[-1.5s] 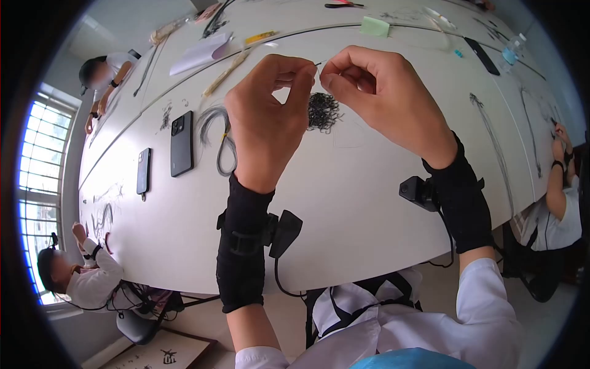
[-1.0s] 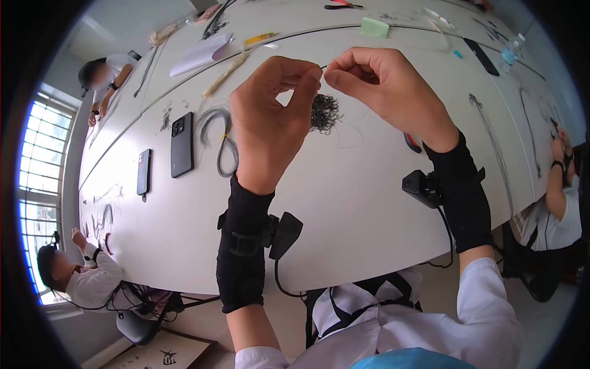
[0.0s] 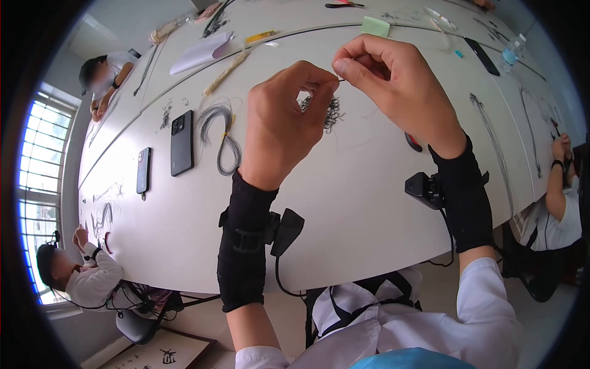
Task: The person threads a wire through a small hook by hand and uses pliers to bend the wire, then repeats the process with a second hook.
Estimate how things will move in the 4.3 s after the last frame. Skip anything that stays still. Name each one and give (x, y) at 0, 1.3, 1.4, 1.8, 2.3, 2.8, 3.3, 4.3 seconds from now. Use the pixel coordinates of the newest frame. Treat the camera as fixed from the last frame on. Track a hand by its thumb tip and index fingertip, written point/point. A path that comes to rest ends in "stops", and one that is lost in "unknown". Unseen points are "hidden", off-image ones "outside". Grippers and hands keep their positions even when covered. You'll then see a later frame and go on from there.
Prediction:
red and black pliers: (412, 142) (412, 142) (412, 142) (412, 142) (412, 142) (412, 142) (412, 142) (360, 79)
small dark fishing hook: (339, 80) (331, 72) (330, 73) (324, 72) (310, 69) hidden hidden hidden
thin wire strand: (361, 114) (357, 112) (356, 112) (350, 108) (317, 71) (314, 71) (331, 80) (323, 83)
left hand: (331, 85)/(328, 83) (324, 78)/(322, 70) (324, 79)/(319, 73) (320, 77)/(315, 74) (302, 67)/(312, 67) (293, 68)/(303, 68) (297, 62)/(306, 69) (305, 62)/(313, 71)
right hand: (340, 67)/(340, 65) (336, 71)/(335, 72) (336, 72)/(336, 74) (334, 74)/(337, 70) (318, 81)/(316, 75) (326, 74)/(324, 81) (373, 85)/(381, 74) (366, 84)/(358, 69)

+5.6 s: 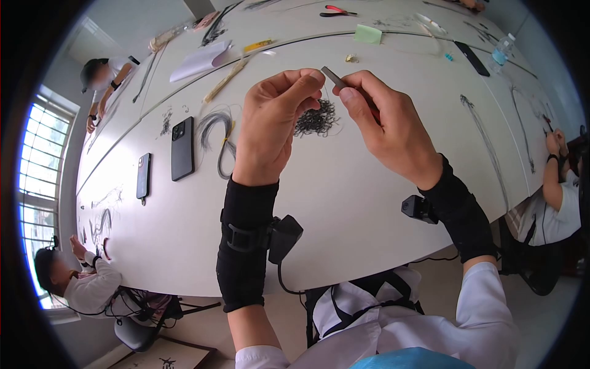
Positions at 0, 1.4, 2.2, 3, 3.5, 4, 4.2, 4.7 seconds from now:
red and black pliers: (345, 89) (524, 66) (443, 50) (362, 55) stops
thin wire strand: (326, 92) (393, 58) (360, 117) (353, 101) (351, 99) (353, 101) stops
left hand: (315, 77)/(320, 83) (329, 91)/(333, 103) (336, 81)/(337, 92) (320, 78)/(333, 81) (322, 77)/(333, 84) (318, 74)/(331, 82) stops
right hand: (345, 96)/(349, 95) (524, 37)/(515, 35) (423, 60)/(417, 48) (343, 67)/(333, 57) (346, 69)/(332, 54) (346, 73)/(332, 55) (348, 70)/(334, 53) (347, 64)/(336, 56)

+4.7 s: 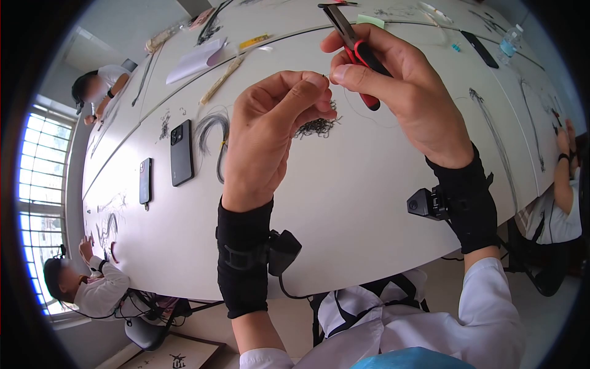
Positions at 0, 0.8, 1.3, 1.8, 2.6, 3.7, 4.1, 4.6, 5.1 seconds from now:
red and black pliers: (358, 54) (339, 103) (344, 96) (347, 70) (351, 82) (325, 76) (320, 82) stops
small dark fishing hook: (328, 77) (292, 60) (295, 63) (318, 68) (333, 74) (291, 64) stops
thin wire strand: (352, 108) (297, 64) (298, 59) hidden hidden (298, 96) (334, 95) (382, 99) (428, 106)
left hand: (309, 75)/(326, 83) (287, 66)/(286, 66) (292, 68)/(290, 70) (305, 76)/(319, 71) (312, 75)/(311, 58) (284, 71)/(289, 75) (289, 73)/(294, 78) (283, 73)/(291, 76) (284, 74)/(292, 78)
right hand: (341, 65)/(329, 55) (330, 77)/(314, 105) (327, 75)/(319, 105) (333, 72)/(318, 65) (353, 67)/(330, 75) (325, 89)/(329, 97) (321, 92)/(327, 100) (317, 95)/(326, 100) (315, 94)/(326, 99)

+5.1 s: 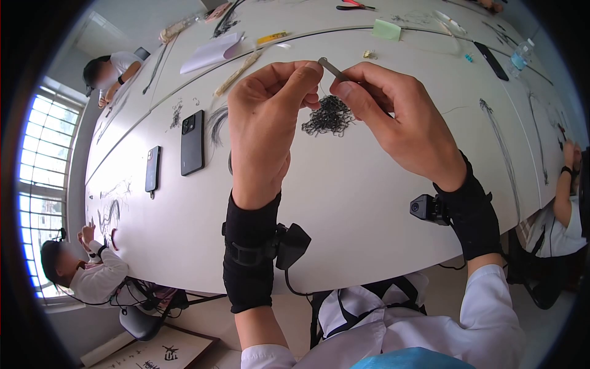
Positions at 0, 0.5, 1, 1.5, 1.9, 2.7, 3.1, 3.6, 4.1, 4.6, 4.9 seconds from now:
red and black pliers: (345, 79) (343, 78) (341, 79) (344, 79) (345, 81) (384, 55) (390, 54) (388, 57) (387, 62) (391, 55) (388, 65)
small dark fishing hook: (322, 60) (319, 59) (318, 57) (320, 59) (321, 60) (339, 63) (354, 69) (352, 72) (351, 81) (357, 71) (359, 73)
thin wire strand: (447, 112) (446, 112) (438, 115) (323, 92) (323, 93) (366, 129) (370, 130) (372, 132) (377, 133) stops
left hand: (315, 68)/(320, 73) (313, 67)/(318, 74) (307, 65)/(316, 74) (313, 68)/(319, 72) (315, 69)/(319, 73) (333, 68)/(334, 75) (341, 72)/(344, 78) (344, 79)/(344, 79) (347, 87)/(344, 84) (350, 82)/(344, 77) (351, 87)/(346, 76)
right hand: (343, 91)/(350, 97) (340, 91)/(340, 96) (340, 91)/(347, 100) (345, 90)/(354, 103) (344, 91)/(352, 103) (361, 67)/(358, 49) (365, 66)/(364, 47) (361, 71)/(358, 48) (360, 81)/(358, 58) (369, 67)/(361, 47) (375, 69)/(358, 56)

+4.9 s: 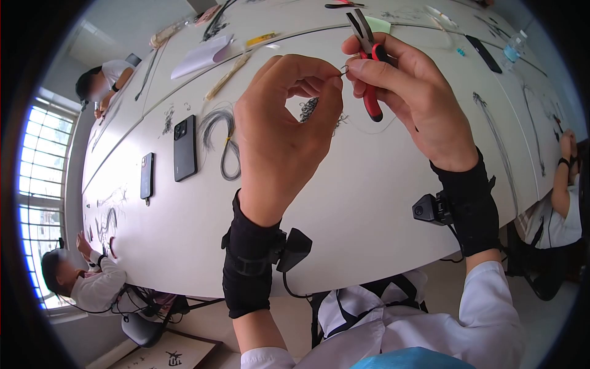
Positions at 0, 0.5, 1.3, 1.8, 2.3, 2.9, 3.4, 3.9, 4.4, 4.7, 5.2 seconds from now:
red and black pliers: (372, 61) (371, 58) (370, 65) (370, 61) (371, 61) (372, 65) (364, 70) (367, 70) (372, 65) (374, 64) (378, 57)
thin wire strand: (369, 132) (367, 130) (345, 89) (341, 64) (334, 58) (341, 54) (338, 60) (340, 60) (344, 58) (345, 59) (345, 49)
left hand: (335, 85)/(330, 75) (332, 88)/(331, 76) (335, 78)/(332, 73) (337, 76)/(335, 74) (335, 68)/(338, 74) (327, 73)/(334, 69) (336, 73)/(341, 75) (333, 72)/(342, 76) (337, 72)/(347, 77) (332, 72)/(341, 89) (321, 69)/(339, 73)

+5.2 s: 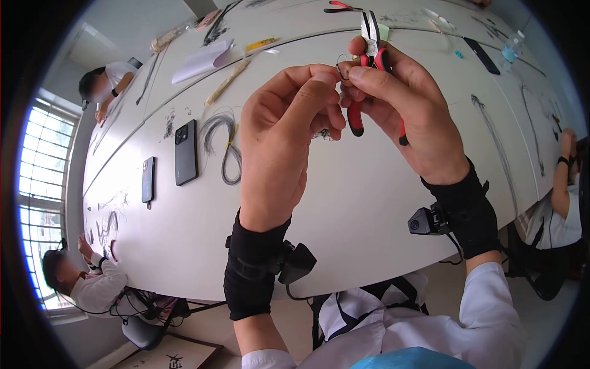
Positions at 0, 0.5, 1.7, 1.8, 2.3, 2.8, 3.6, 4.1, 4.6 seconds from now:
red and black pliers: (374, 63) (380, 61) (342, 86) (340, 83) (340, 79) (379, 64) (387, 61) (400, 52) (384, 161)
small dark fishing hook: (342, 76) (337, 74) (315, 71) (316, 71) (318, 71) (347, 82) (348, 88) (355, 80) (322, 61)
thin wire strand: (342, 55) (342, 56) (325, 66) (322, 68) (321, 70) (364, 135) (366, 133) (373, 112) (344, 114)
left hand: (319, 75)/(336, 79) (335, 75)/(336, 81) (310, 80)/(307, 79) (312, 80)/(308, 79) (315, 82)/(310, 82) (335, 92)/(337, 82) (342, 96)/(345, 84) (337, 90)/(333, 75) (310, 73)/(295, 67)
right hand: (363, 73)/(343, 56) (356, 72)/(353, 48) (348, 92)/(351, 111) (344, 89)/(347, 110) (342, 86)/(350, 109) (357, 83)/(354, 63) (364, 85)/(357, 59) (384, 61)/(373, 56) (383, 167)/(379, 155)

